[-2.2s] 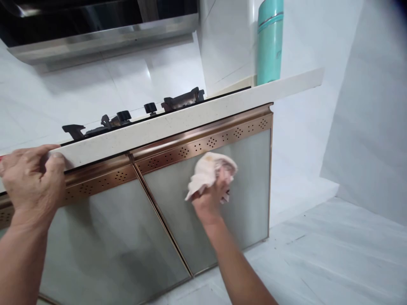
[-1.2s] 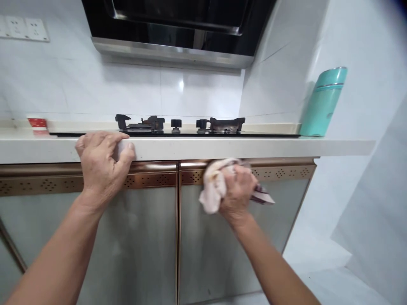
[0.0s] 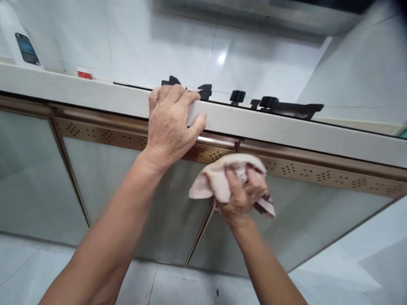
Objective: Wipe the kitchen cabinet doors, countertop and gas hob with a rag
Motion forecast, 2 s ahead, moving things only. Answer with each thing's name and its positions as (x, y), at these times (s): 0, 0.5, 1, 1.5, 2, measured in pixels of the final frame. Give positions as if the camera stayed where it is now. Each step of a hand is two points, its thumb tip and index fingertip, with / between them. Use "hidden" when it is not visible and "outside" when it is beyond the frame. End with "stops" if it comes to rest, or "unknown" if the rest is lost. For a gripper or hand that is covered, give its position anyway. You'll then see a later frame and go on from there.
pale pink rag: (228, 180) (223, 211) (215, 265) (196, 223) (218, 169)
left hand: (203, 116)/(203, 103) (205, 117)/(206, 104) (213, 220)/(212, 188) (200, 218)/(181, 182) (233, 175)/(241, 158)

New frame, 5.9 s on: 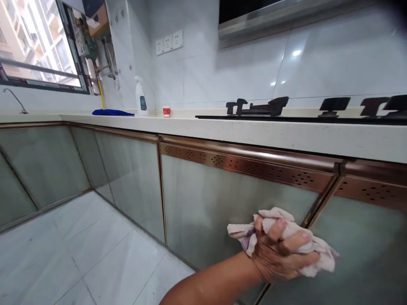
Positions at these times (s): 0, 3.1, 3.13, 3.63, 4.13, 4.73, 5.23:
pale pink rag: hidden (175, 238) (173, 233) (188, 242) (207, 253) (259, 279) (292, 181)

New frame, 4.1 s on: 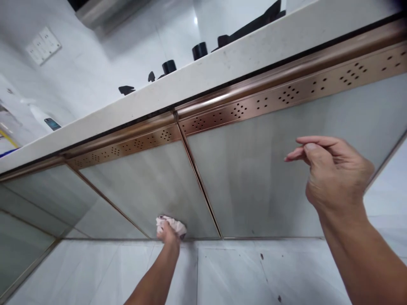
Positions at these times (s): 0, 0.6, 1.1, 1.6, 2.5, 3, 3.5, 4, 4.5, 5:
pale pink rag: (170, 227) (205, 220) (165, 145) (188, 230) (191, 237) (186, 222) (163, 207) (145, 197) (226, 128) hidden
left hand: (166, 213)/(168, 215) (209, 225)/(217, 224) (182, 162)/(164, 142) (200, 211)/(195, 199) (193, 236)/(191, 224) (184, 225)/(183, 204) (153, 232)/(160, 223) (165, 242)/(174, 234) unknown
right hand: (306, 147)/(296, 142) (296, 148)/(284, 143) (290, 145)/(280, 139) (287, 145)/(277, 139) (223, 183)/(219, 177) (178, 245)/(191, 204) unknown

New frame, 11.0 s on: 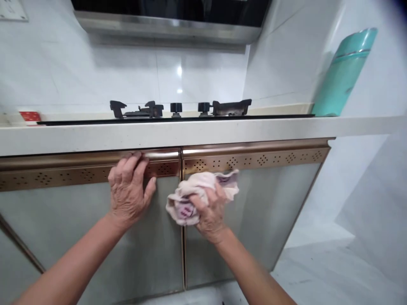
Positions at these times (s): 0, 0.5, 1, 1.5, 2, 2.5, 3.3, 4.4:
pale pink rag: (198, 195) (197, 171) (290, 157) (127, 177) outside (12, 210) outside (95, 192)
left hand: (154, 183)/(150, 161) (149, 179)/(143, 159) (150, 180)/(144, 159) (119, 212)/(101, 192) outside outside outside (65, 235)/(71, 226)
right hand: (187, 206)/(194, 194) (192, 185)/(191, 167) (267, 162)/(297, 146) (118, 187)/(106, 178) outside (3, 233)/outside outside (95, 200)/(83, 185)

